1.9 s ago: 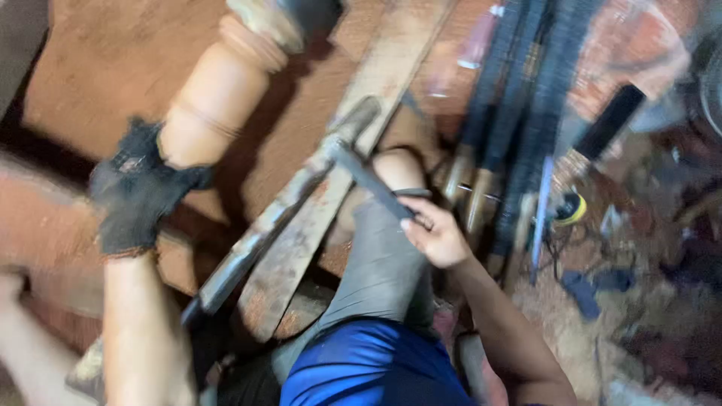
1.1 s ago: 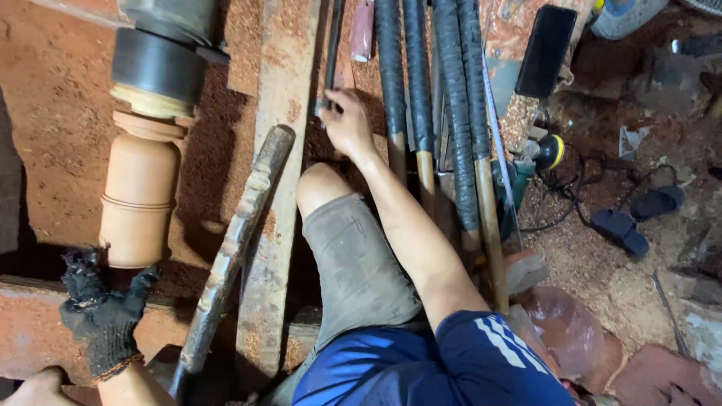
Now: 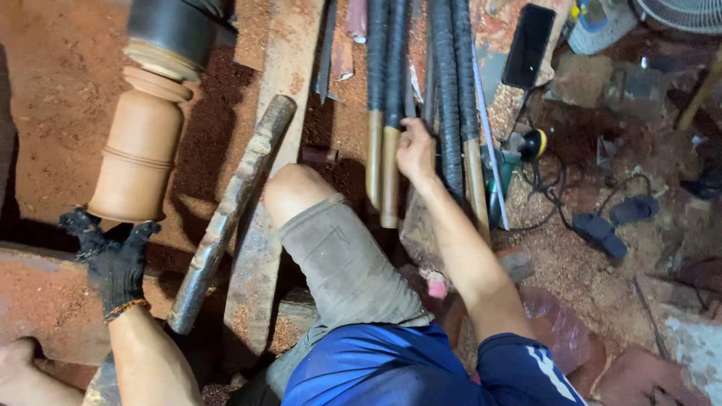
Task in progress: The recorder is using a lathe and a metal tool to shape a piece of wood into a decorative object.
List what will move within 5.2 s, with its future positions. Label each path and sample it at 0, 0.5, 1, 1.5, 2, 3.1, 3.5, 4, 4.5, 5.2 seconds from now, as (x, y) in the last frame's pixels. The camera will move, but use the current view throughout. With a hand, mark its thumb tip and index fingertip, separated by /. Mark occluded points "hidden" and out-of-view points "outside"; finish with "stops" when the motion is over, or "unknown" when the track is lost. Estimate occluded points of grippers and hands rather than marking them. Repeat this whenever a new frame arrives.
long flat steel scraper: (411, 90) (411, 85) (468, 103) (324, 216) (266, 289) (243, 265) (245, 270) (236, 277) (230, 283) (223, 286)
notched metal tool rest bar: (231, 214) (231, 214) (231, 214) (210, 292) (249, 293) (249, 263) (238, 259) stops
left hand: (153, 226)/(74, 212) (151, 239)/(67, 220) (132, 252)/(77, 232) (194, 295)/(186, 268) (230, 305)/(229, 301) (230, 213)/(234, 215) (237, 215)/(230, 215) (234, 223)/(221, 215) (224, 224)/(209, 221) (210, 226)/(192, 228)
right hand: (408, 135)/(406, 121) (402, 111)/(415, 93) (447, 200)/(447, 191) (346, 294)/(346, 287) (290, 338)/(283, 323) (246, 309)/(251, 277) (242, 310)/(247, 278) (229, 311)/(237, 286) (222, 312)/(233, 288) (228, 314)/(233, 294)

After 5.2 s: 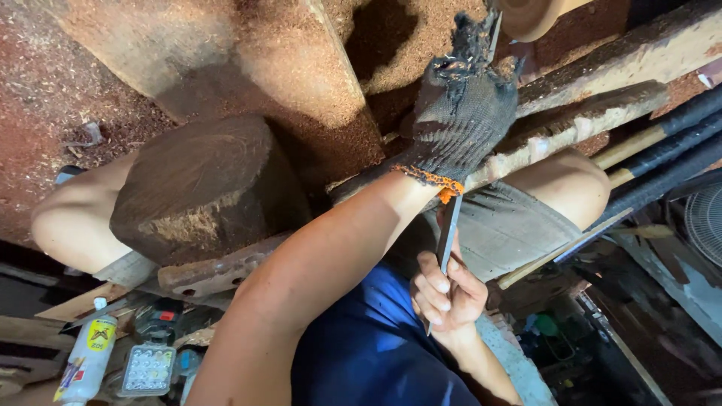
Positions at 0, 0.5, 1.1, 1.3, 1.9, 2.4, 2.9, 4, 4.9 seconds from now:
long flat steel scraper: (456, 201) (450, 200) (469, 196) (474, 196) (560, 167) (653, 119) (669, 114) (667, 118) (623, 127)
notched metal tool rest bar: (479, 171) (479, 171) (479, 171) (479, 171) (456, 180) (472, 165) (428, 174) stops
left hand: (510, 73)/(467, 16) (502, 79)/(481, 38) (489, 108)/(496, 83) (498, 109)/(494, 98) (570, 83)/(572, 79) (646, 22)/(649, 25) (672, 18)/(673, 22) (679, 25)/(692, 29) (630, 45)/(640, 48)
right hand: (457, 266)/(445, 213) (451, 267)/(447, 214) (459, 272)/(472, 228) (461, 276)/(480, 231) (563, 250)/(573, 206) (659, 210)/(682, 175) (663, 208)/(684, 171) (654, 207)/(672, 176) (626, 207)/(631, 172)

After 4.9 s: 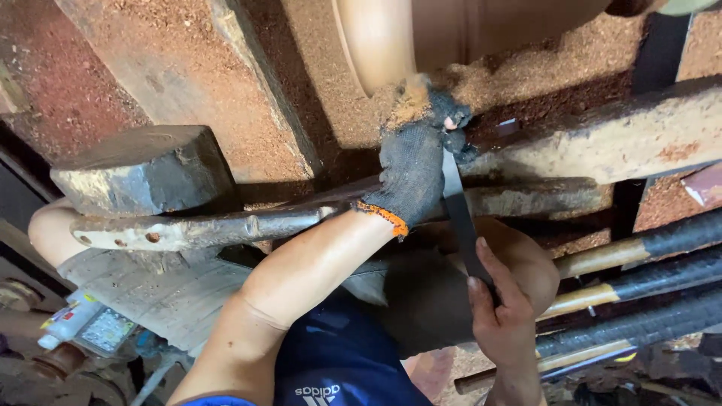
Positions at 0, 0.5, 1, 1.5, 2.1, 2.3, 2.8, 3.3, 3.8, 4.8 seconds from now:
long flat steel scraper: (453, 192) (441, 195) (444, 207) (455, 205) (464, 202) (467, 196) (467, 194) (464, 193) (462, 199) (452, 202)
left hand: (443, 115)/(446, 118) (421, 127)/(423, 127) (411, 126)/(409, 139) (432, 118)/(433, 134) (455, 105)/(451, 123) (459, 101)/(456, 116) (467, 96)/(464, 110) (468, 98)/(463, 111) (453, 100)/(450, 116) (428, 109)/(429, 121)
right hand: (473, 282)/(479, 245) (482, 281)/(481, 235) (488, 281)/(480, 237) (490, 282)/(488, 243) (478, 279)/(484, 246) (480, 277)/(488, 245) (474, 274)/(484, 243) (466, 276)/(479, 244) (476, 277)/(484, 244) (480, 275)/(481, 239)

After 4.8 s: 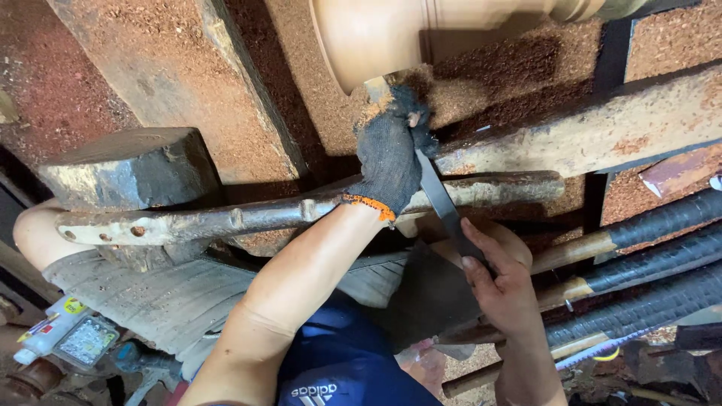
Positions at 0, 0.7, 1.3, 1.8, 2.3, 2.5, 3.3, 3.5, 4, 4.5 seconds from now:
long flat steel scraper: (434, 189) (444, 184) (446, 174) (447, 174) (445, 173) (444, 172) (456, 164) stops
left hand: (407, 101)/(409, 111) (427, 95)/(428, 102) (445, 80)/(439, 96) (444, 77)/(442, 90) (439, 81)/(435, 93) (439, 81)/(436, 99) (448, 77)/(448, 83) stops
right hand: (465, 261)/(463, 226) (462, 259)/(469, 226) (457, 250)/(465, 220) (452, 250)/(464, 220) (453, 250)/(463, 220) (453, 252)/(462, 223) (471, 244)/(479, 215) stops

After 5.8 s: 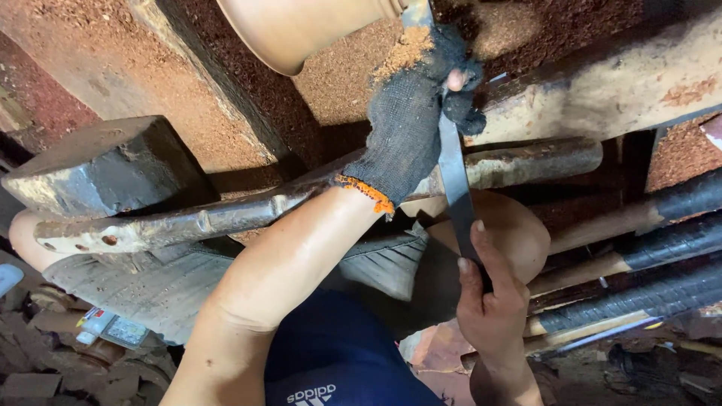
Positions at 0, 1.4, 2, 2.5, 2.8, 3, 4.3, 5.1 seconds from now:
left hand: (452, 59)/(456, 69) (454, 73)/(464, 89) (453, 69)/(461, 86) (454, 69)/(461, 84) (447, 60)/(459, 64) (447, 61)/(453, 63) (424, 67)/(421, 77) (429, 67)/(424, 77)

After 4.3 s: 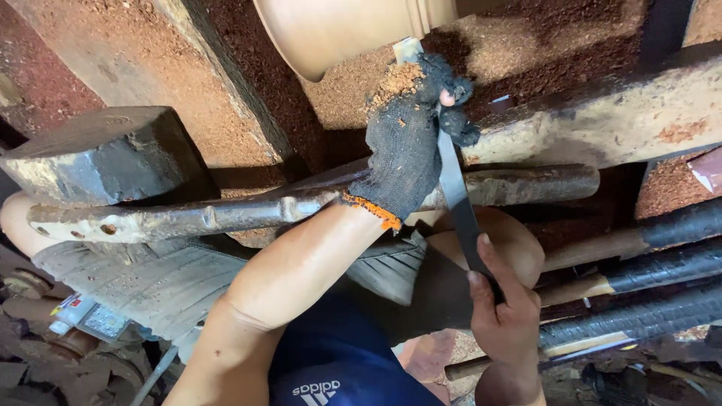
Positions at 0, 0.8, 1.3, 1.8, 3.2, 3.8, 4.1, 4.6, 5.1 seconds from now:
long flat steel scraper: (450, 178) (452, 177) (453, 178) (487, 157) (489, 168) (474, 190) (459, 183) (400, 173) (411, 186)
left hand: (444, 81)/(440, 92) (448, 81)/(442, 91) (448, 86)/(446, 93) (445, 85)/(458, 80) (453, 87)/(465, 93) (469, 92)/(476, 96) (461, 85)/(464, 69) (415, 103)/(420, 89) (351, 159)/(355, 149)
right hand: (474, 272)/(484, 241) (476, 271)/(487, 240) (476, 272)/(485, 239) (553, 284)/(542, 238) (539, 278)/(541, 241) (483, 288)/(499, 249) (450, 285)/(466, 245) (368, 263)/(384, 236) (373, 267)/(401, 238)

